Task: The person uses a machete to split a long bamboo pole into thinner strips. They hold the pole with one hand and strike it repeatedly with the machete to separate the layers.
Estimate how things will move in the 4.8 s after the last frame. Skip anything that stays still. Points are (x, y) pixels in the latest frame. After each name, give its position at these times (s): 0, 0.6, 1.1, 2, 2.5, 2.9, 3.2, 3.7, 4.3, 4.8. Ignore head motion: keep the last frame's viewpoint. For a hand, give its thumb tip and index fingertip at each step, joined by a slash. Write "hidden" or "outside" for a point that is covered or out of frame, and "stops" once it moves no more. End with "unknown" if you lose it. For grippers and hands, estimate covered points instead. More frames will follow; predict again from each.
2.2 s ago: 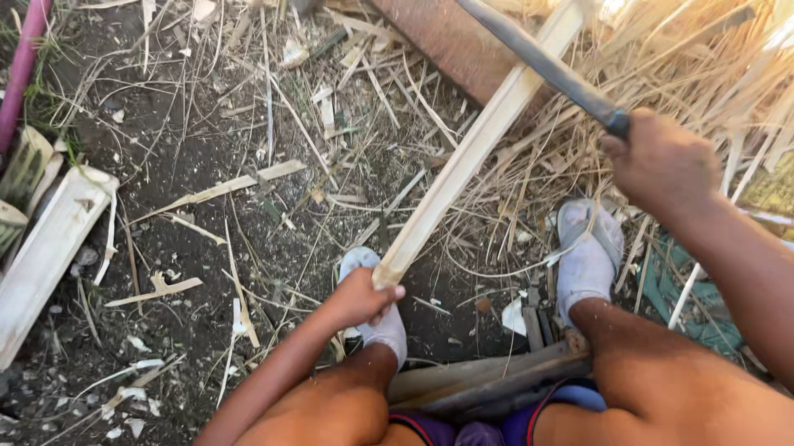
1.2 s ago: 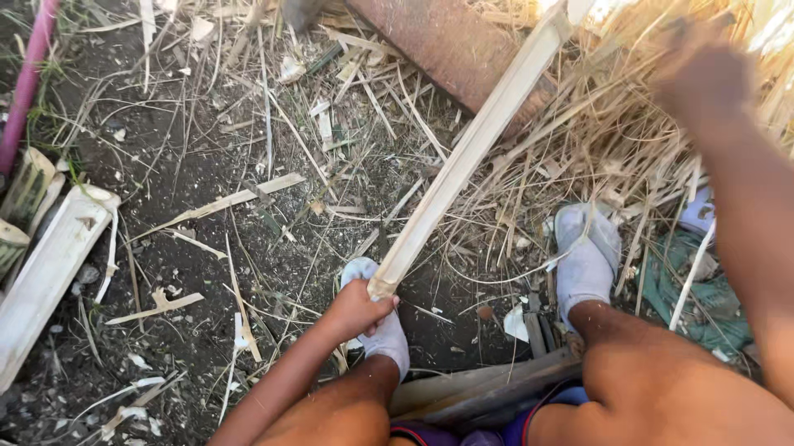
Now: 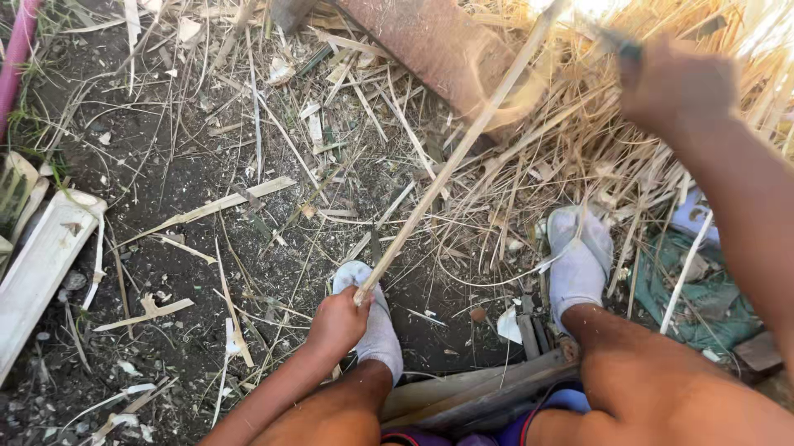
machete with dark handle: (608, 37) (652, 22) (465, 147) (583, 92) (418, 268) (420, 242) (460, 161) (726, 18) (470, 160) (513, 87)
long split bamboo slat: (459, 151) (458, 146) (464, 159) (467, 154) (465, 130) (448, 155) (439, 160) (418, 169) (444, 169) (449, 161)
left hand: (369, 299)/(357, 300) (375, 311)/(355, 285) (381, 325)/(382, 307) (364, 343)/(370, 325) (364, 305)/(360, 294) (348, 326)/(351, 313) (324, 350)/(325, 337) (295, 379)/(291, 347) (382, 295)/(365, 277) (373, 302)/(356, 289)
right hand: (627, 57)/(656, 65) (679, 80)/(715, 67) (544, 209)/(566, 204) (639, 112)/(665, 112) (545, 247)/(550, 238) (537, 236)/(534, 224) (580, 147)/(582, 149) (725, 72)/(766, 64) (541, 215)/(543, 201) (560, 177)/(582, 177)

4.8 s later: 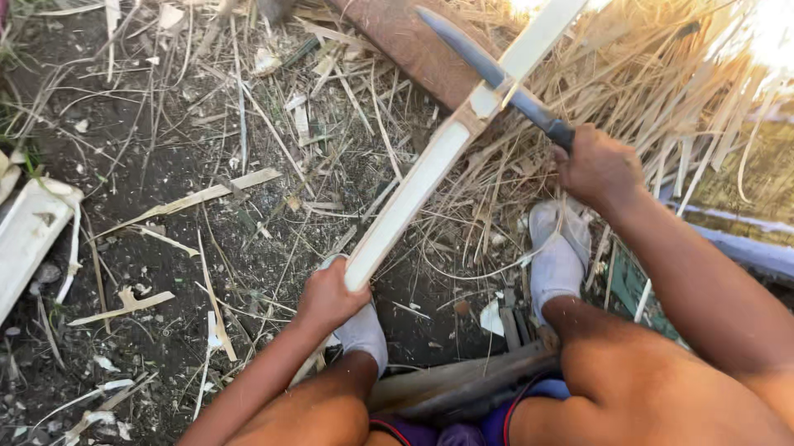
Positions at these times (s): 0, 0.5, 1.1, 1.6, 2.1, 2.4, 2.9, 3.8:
machete with dark handle: (502, 82) (503, 73) (456, 117) (468, 154) (447, 149) (548, 21) (408, 183) (509, 67)
long split bamboo slat: (440, 151) (428, 160) (446, 145) (440, 161) (433, 154) (406, 183) (406, 174) (397, 218)
left hand: (364, 287)/(348, 275) (337, 314)/(316, 299) (361, 283)/(338, 267) (365, 294)/(340, 279) (353, 290)/(332, 271) (308, 325)/(285, 305) (364, 246)/(341, 229) (314, 334)/(291, 324)
right hand: (545, 168)/(565, 170) (561, 133)/(582, 133) (526, 194)/(550, 176) (514, 194)/(539, 184) (517, 176)/(536, 166) (586, 91)/(619, 85) (503, 189)/(516, 186) (571, 117)/(594, 120)

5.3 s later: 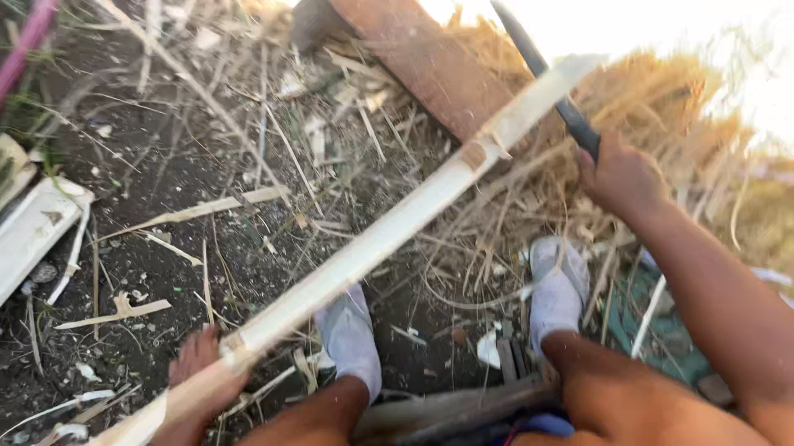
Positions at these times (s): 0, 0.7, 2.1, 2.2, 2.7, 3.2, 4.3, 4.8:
machete with dark handle: (552, 87) (528, 83) (591, 102) (569, 112) (594, 155) (552, 163) (490, 161) (470, 190)
long split bamboo slat: (360, 256) (374, 236) (349, 244) (355, 237) (354, 242) (354, 242) (416, 217) (424, 199)
bamboo offcut with thin tail: hidden hidden (482, 113) (476, 116) (495, 99) (408, 40) (439, 43) hidden
long thin bamboo sliver: (192, 84) (235, 105) stops
left hand: (247, 358)/(210, 328) (300, 333)/(283, 321) (345, 271)/(324, 251) (371, 254)/(334, 206) (349, 193)/(351, 188) (318, 311)/(256, 242) (346, 299)/(326, 290) (340, 298)/(322, 293)
right hand: (581, 153)/(608, 143) (570, 133)/(595, 144) (596, 170)/(614, 178) (587, 199)/(600, 199) (608, 235)/(612, 234) (589, 240)/(612, 223) (554, 216)/(577, 209) (568, 204)/(585, 205)

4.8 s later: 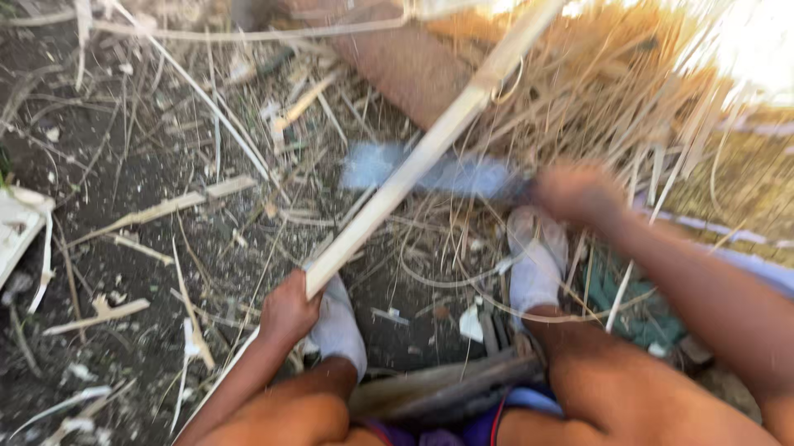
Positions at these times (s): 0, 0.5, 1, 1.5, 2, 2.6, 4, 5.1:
machete with dark handle: (444, 175) (463, 139) (486, 95) (439, 166) (400, 225) hidden (455, 150) (451, 147)
long split bamboo slat: (397, 186) (409, 172) (401, 169) (405, 174) (394, 170) (387, 207) (359, 206) (375, 189)
left hand: (322, 290)/(305, 287) (320, 287)/(309, 286) (317, 294)/(313, 291) (330, 305)/(321, 305) (312, 327)/(309, 328) (306, 326)/(298, 324) (305, 305)/(301, 306) (341, 275)/(337, 268)
right hand: (540, 182)/(556, 182) (730, 0)/(739, 19) (527, 159)/(550, 159) outside/(701, 9) (482, 235)/(504, 222) (684, 32)/(680, 63) (515, 194)/(527, 170) (505, 189)/(521, 166)

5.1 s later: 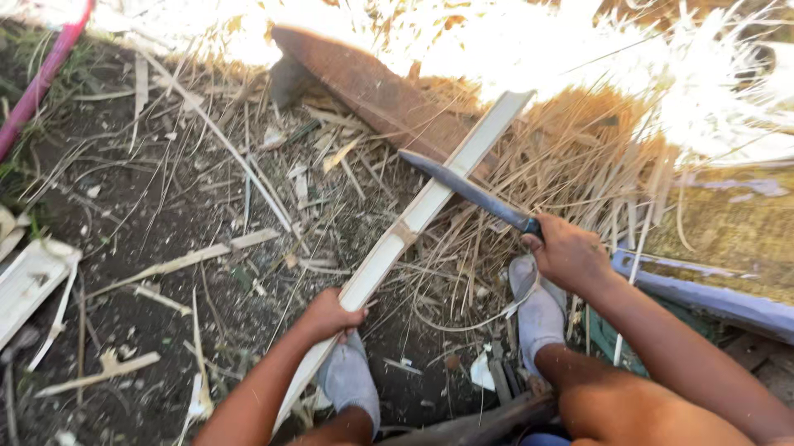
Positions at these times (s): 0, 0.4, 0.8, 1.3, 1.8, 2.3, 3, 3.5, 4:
machete with dark handle: (475, 195) (480, 186) (408, 282) (568, 124) (418, 269) (432, 237) (529, 148) (455, 183) hidden
long split bamboo slat: (403, 232) (394, 247) (408, 246) (433, 229) (421, 221) (426, 229) (385, 246) (409, 242) (419, 237)
left hand: (367, 314)/(361, 307) (370, 310)/(371, 306) (377, 323)/(362, 329) (368, 341)/(353, 335) (353, 323)/(348, 315) (359, 331)/(351, 322) (346, 293)/(364, 312) (358, 347)/(348, 358) (347, 366)/(340, 367)
right hand: (527, 232)/(540, 212) (534, 230)/(548, 210) (485, 298)/(501, 280) (586, 153)/(605, 144) (492, 287)/(519, 273) (506, 257)/(526, 247) (573, 196)/(596, 191) (514, 225)/(528, 221) (600, 117)/(615, 126)

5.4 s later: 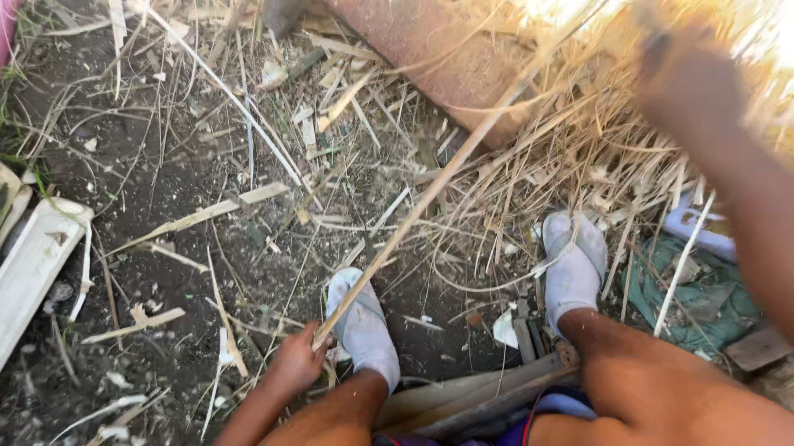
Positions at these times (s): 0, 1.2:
machete with dark handle: (648, 25) (452, 165)
long split bamboo slat: (437, 186) (400, 195)
left hand: (328, 342)/(319, 327) (384, 242)/(365, 216)
right hand: (644, 51)/(662, 75) (524, 214)/(550, 205)

